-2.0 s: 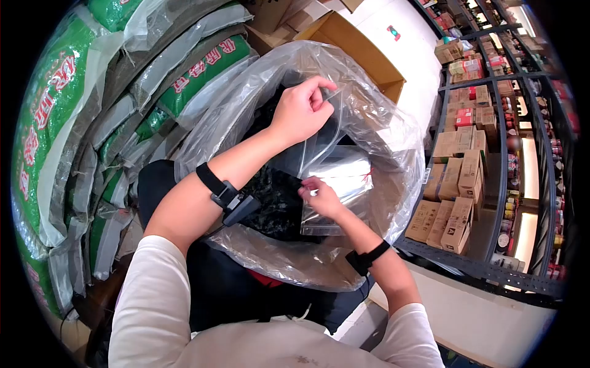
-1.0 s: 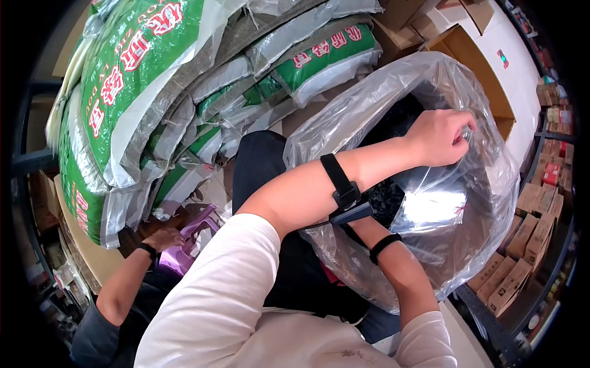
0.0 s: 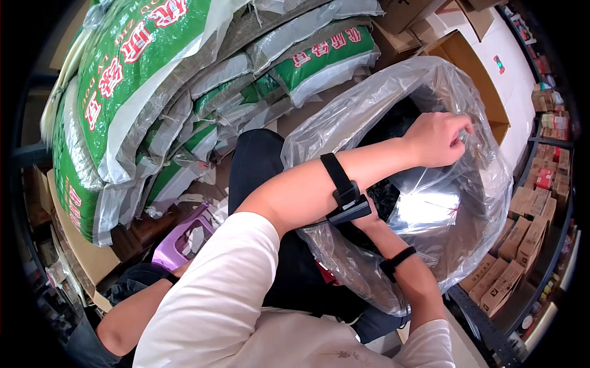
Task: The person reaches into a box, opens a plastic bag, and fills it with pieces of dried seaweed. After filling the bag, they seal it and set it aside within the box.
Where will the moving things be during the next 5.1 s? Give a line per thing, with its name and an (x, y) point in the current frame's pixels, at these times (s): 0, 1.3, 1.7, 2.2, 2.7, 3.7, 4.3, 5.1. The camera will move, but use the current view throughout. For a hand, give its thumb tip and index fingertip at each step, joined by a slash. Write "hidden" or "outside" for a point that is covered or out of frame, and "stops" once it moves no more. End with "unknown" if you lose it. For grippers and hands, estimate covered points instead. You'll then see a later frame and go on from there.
handful of dark dried seaweed: hidden (470, 215) (461, 212) (462, 204) (474, 203) (474, 200) (468, 192) (468, 184)
left hand: (458, 141)/(465, 132) (458, 164)/(467, 150) (457, 165)/(466, 151) (457, 169)/(465, 155) (458, 161)/(467, 149) (457, 163)/(466, 151) (453, 167)/(466, 152) (455, 165)/(466, 147)
right hand: (343, 206)/(341, 186) (484, 220)/(465, 198) (481, 202)/(451, 189) (485, 193)/(448, 186) (499, 194)/(458, 183) (479, 197)/(469, 186) (460, 199)/(465, 184) (465, 192)/(477, 174)

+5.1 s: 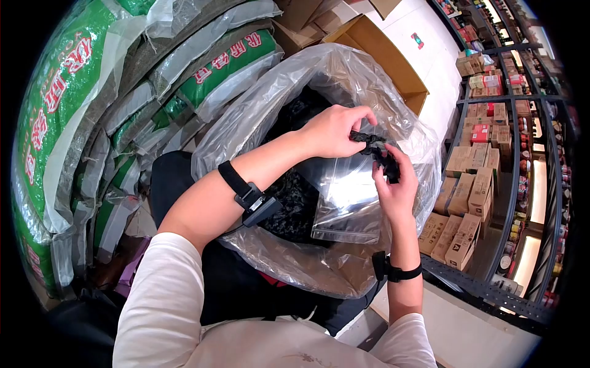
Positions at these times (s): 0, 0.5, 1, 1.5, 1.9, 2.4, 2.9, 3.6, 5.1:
clear plastic zip bag: (332, 167) (332, 167) (331, 167) (331, 167) (337, 166) (333, 154) (333, 159) stops
handful of dark dried seaweed: (381, 156) (396, 168) (361, 165) (370, 165) hidden hidden hidden hidden hidden
left hand: (360, 142)/(369, 122) (361, 141)/(360, 123) (361, 140)/(360, 123) (359, 137)/(359, 127) (358, 135)/(359, 125) (358, 111)/(357, 103) (359, 122)/(363, 115) (359, 122)/(363, 115) (362, 123)/(367, 112)
right hand: (380, 165)/(388, 145) (409, 163)/(412, 148) (375, 159)/(382, 145) (376, 157)/(389, 139) (382, 156)/(403, 135) (286, 208)/(286, 196) (266, 196)/(267, 157) (280, 195)/(266, 179) (433, 157)/(405, 138)

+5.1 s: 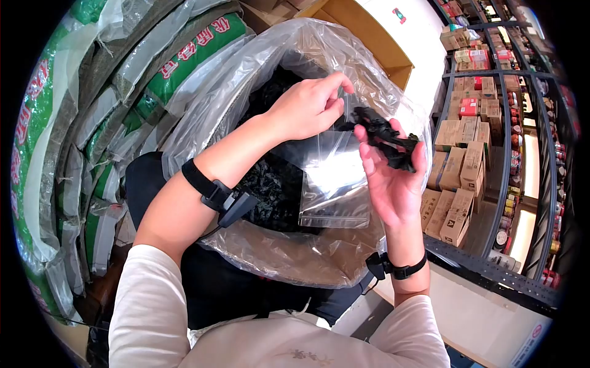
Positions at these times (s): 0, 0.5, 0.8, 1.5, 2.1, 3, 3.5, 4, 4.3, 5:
clear plastic zip bag: (312, 147) (313, 147) (313, 145) (323, 128) (391, 159) (433, 173) (446, 143) (441, 169) (438, 170) (405, 148)
handful of dark dried seaweed: (385, 138) (363, 143) (353, 132) hidden hidden hidden hidden hidden hidden hidden
left hand: (341, 102)/(346, 89) (342, 101)/(355, 79) (338, 98)/(350, 80) (339, 78)/(336, 72) (334, 101)/(328, 113) (357, 117)/(353, 125) (357, 119)/(354, 123) (363, 124)/(362, 123) (362, 127)/(359, 124) (341, 115)/(334, 119)
right hand: (425, 139)/(391, 117) (381, 130)/(368, 116) (374, 133)/(370, 112) (369, 141)/(371, 139) (450, 201)/(449, 195) (382, 164)/(372, 156) (382, 149)/(368, 135) (383, 146)/(364, 133) (371, 149)/(362, 141) (372, 145)/(354, 131)

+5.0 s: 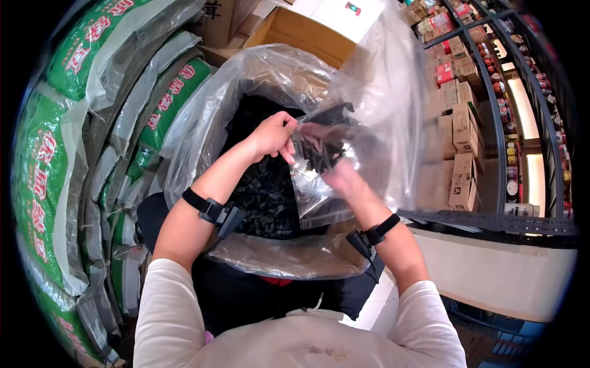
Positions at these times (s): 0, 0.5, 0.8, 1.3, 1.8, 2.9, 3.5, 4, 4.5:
clear plastic zip bag: (360, 129) (286, 120) (274, 136) (273, 128) (274, 133) (275, 181) (272, 179) (273, 181) (271, 173)
handful of dark dried seaweed: hidden hidden hidden hidden hidden (288, 195) (329, 203) (338, 149) (312, 149)
left hand: (298, 120)/(295, 125) (273, 80)/(287, 80) (274, 81)/(277, 69) (276, 94)/(281, 83) (281, 104)/(290, 91) (304, 158)/(300, 127) (295, 153)/(303, 125) (296, 151)/(305, 132) (295, 136)/(300, 121)
right hand: (320, 136)/(302, 129) (312, 136)/(305, 154) (294, 150)/(288, 162) (272, 224)/(274, 202) (283, 230)/(269, 213) (279, 204)/(284, 186) (326, 184)/(324, 172) (351, 132)/(346, 130) (310, 149)/(328, 132)

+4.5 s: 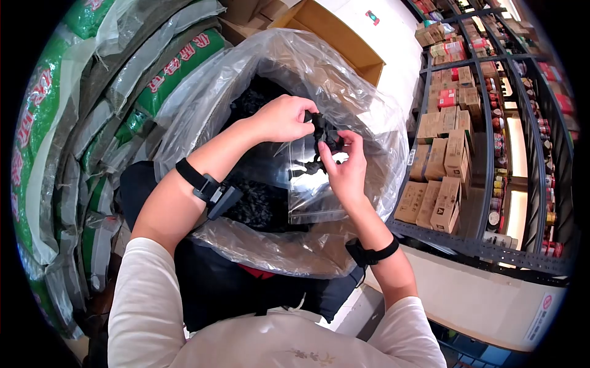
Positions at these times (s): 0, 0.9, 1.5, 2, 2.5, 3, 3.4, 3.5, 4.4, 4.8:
clear plastic zip bag: (275, 159) (277, 150) (275, 141) (277, 144) (275, 141) (278, 154) (276, 162) (277, 162) stops
handful of dark dried seaweed: hidden hidden hidden (244, 186) (263, 190) (346, 199) (333, 153) (332, 154) hidden hidden
left hand: (308, 126)/(314, 113) (306, 109)/(309, 97) (300, 92)/(301, 82) (300, 96)/(301, 87) (299, 92)/(300, 82) (305, 113)/(309, 94) (306, 133)/(310, 119) (306, 136)/(309, 121) (307, 131)/(305, 122) (307, 135)/(307, 126)
right hand: (321, 142)/(342, 129) (357, 134)/(343, 142) (236, 199)/(241, 167) (243, 208)/(240, 183) (264, 200)/(262, 181) (357, 210)/(352, 182) (341, 151)/(334, 132) (341, 146)/(331, 129) (309, 140)/(305, 121) (300, 161)/(304, 146)

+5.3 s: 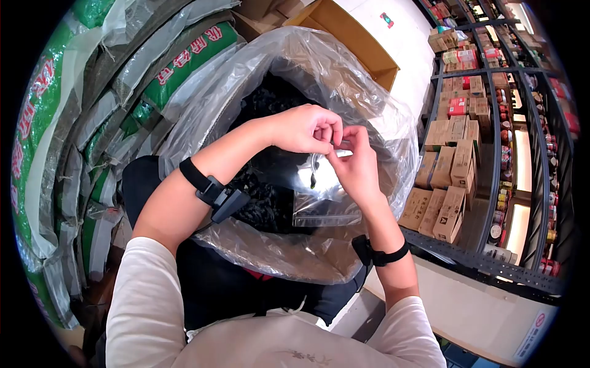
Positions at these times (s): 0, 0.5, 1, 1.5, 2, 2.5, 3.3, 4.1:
left hand: (330, 148)/(331, 143) (322, 124)/(322, 120) (330, 147)/(337, 144) (327, 142)/(332, 139) (327, 138)/(331, 133) (326, 134)/(332, 130) (325, 127)/(330, 121) (325, 123)/(331, 120)
right hand: (328, 144)/(342, 130) (328, 153)/(334, 149) (310, 183)/(299, 173) (298, 163)/(295, 159) (298, 159)/(298, 152) (294, 164)/(291, 140) (299, 162)/(291, 151) (291, 165)/(283, 164)

